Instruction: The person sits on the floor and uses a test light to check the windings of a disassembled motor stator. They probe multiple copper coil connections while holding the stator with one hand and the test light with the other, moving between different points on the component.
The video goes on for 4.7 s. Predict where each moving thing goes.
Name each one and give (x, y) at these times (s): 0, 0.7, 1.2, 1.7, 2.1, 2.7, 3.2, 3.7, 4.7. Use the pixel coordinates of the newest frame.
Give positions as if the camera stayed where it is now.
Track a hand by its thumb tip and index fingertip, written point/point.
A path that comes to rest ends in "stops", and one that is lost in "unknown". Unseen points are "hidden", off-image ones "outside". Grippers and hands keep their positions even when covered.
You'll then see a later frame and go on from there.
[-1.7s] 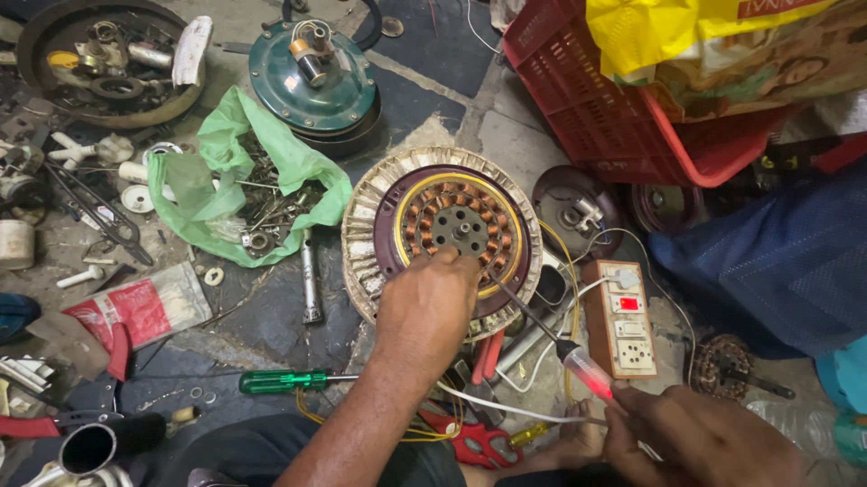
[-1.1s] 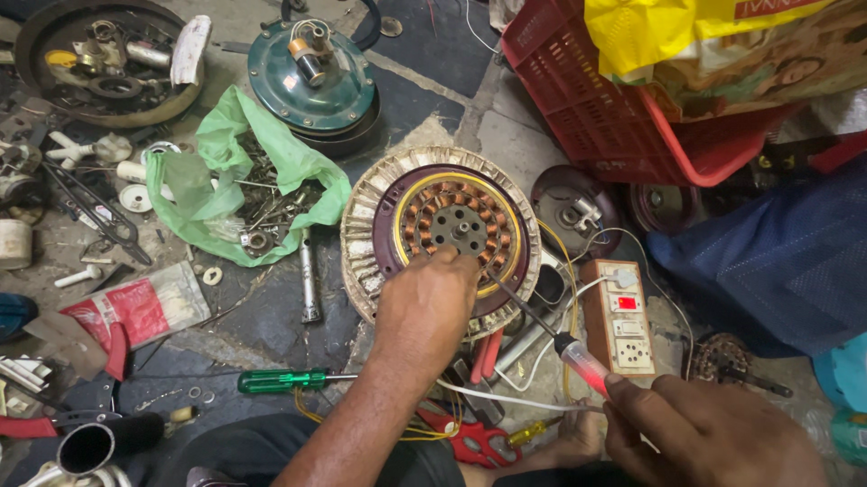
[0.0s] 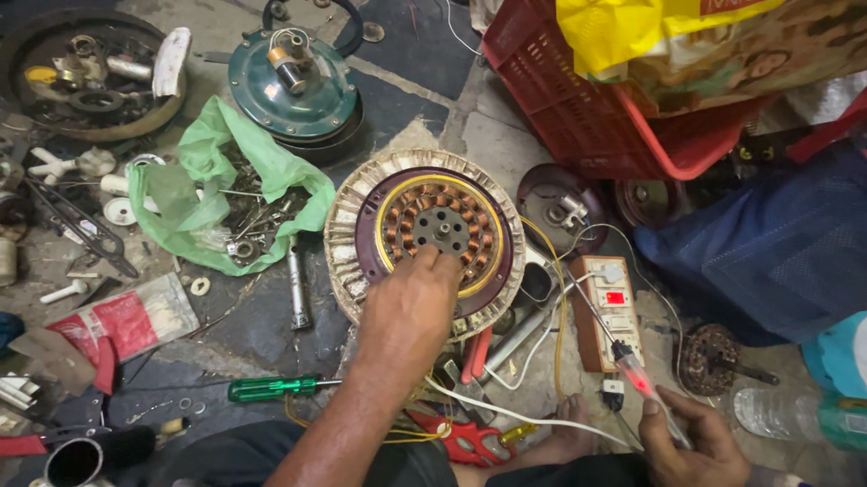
test light probe with clear red-glowing handle: (631, 368) (627, 370) (621, 369) (617, 379) (560, 377) (546, 382) (550, 369) (560, 344) (562, 331)
left hand: (443, 281)/(443, 278) (414, 301)/(435, 268) (421, 312)/(443, 277) (425, 325)/(440, 278) (413, 333)/(438, 280) (416, 331)/(439, 278) (411, 309)/(423, 261) (361, 269)/(353, 244) (371, 307)/(361, 245)
right hand: (651, 406)/(662, 400) (648, 404)/(658, 399) (634, 401)/(647, 384) (632, 416)/(644, 400) (589, 425)/(603, 392) (572, 429)/(586, 397) (582, 417)/(589, 375) (592, 387)/(605, 356) (598, 375)/(614, 345)

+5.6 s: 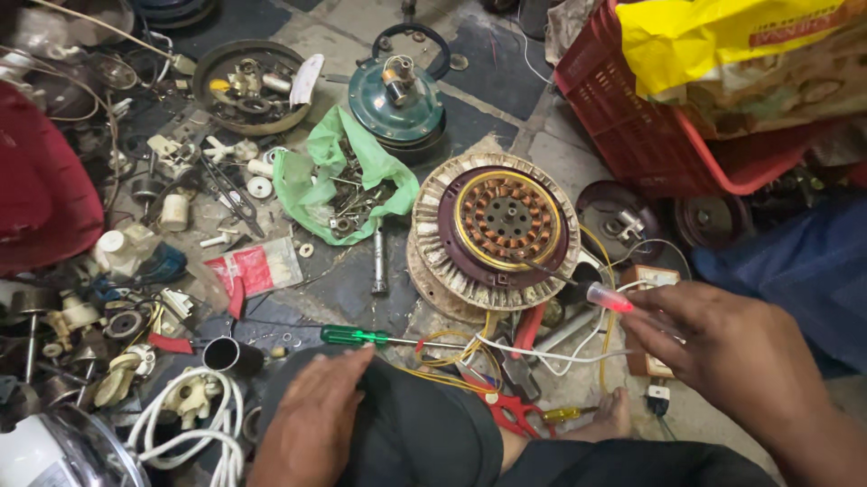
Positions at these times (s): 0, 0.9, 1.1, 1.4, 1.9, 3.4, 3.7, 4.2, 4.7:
left hand: (356, 396)/(358, 351) (478, 250)/(479, 241) (492, 257)/(498, 242) (488, 253)/(494, 241) (492, 255)/(497, 244) (494, 262)/(503, 243) (497, 260)/(505, 243) (500, 257)/(508, 241) (490, 262)/(506, 251)
right hand: (626, 323)/(637, 300) (632, 337)/(642, 310) (635, 342)/(646, 315) (641, 342)/(654, 317) (645, 343)/(657, 317) stops

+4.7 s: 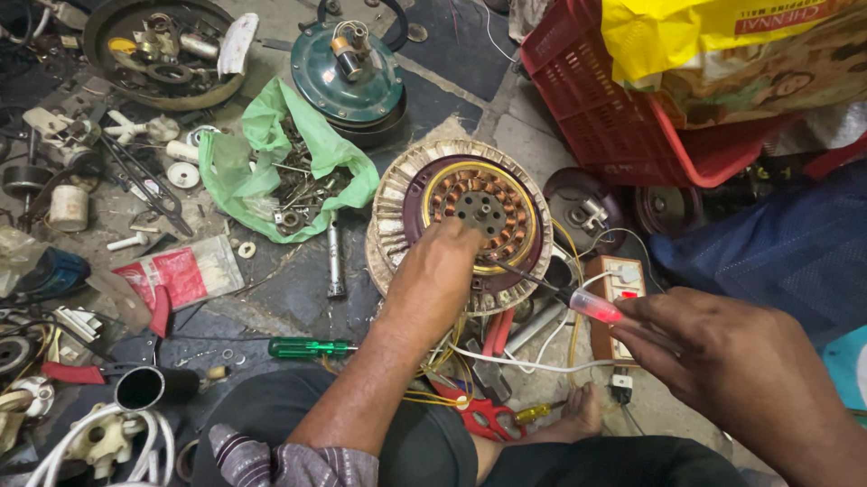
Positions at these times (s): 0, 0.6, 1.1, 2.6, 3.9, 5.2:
left hand: (456, 258)/(473, 246) (467, 255)/(466, 236) (459, 249)/(455, 236) (461, 260)/(459, 248) stops

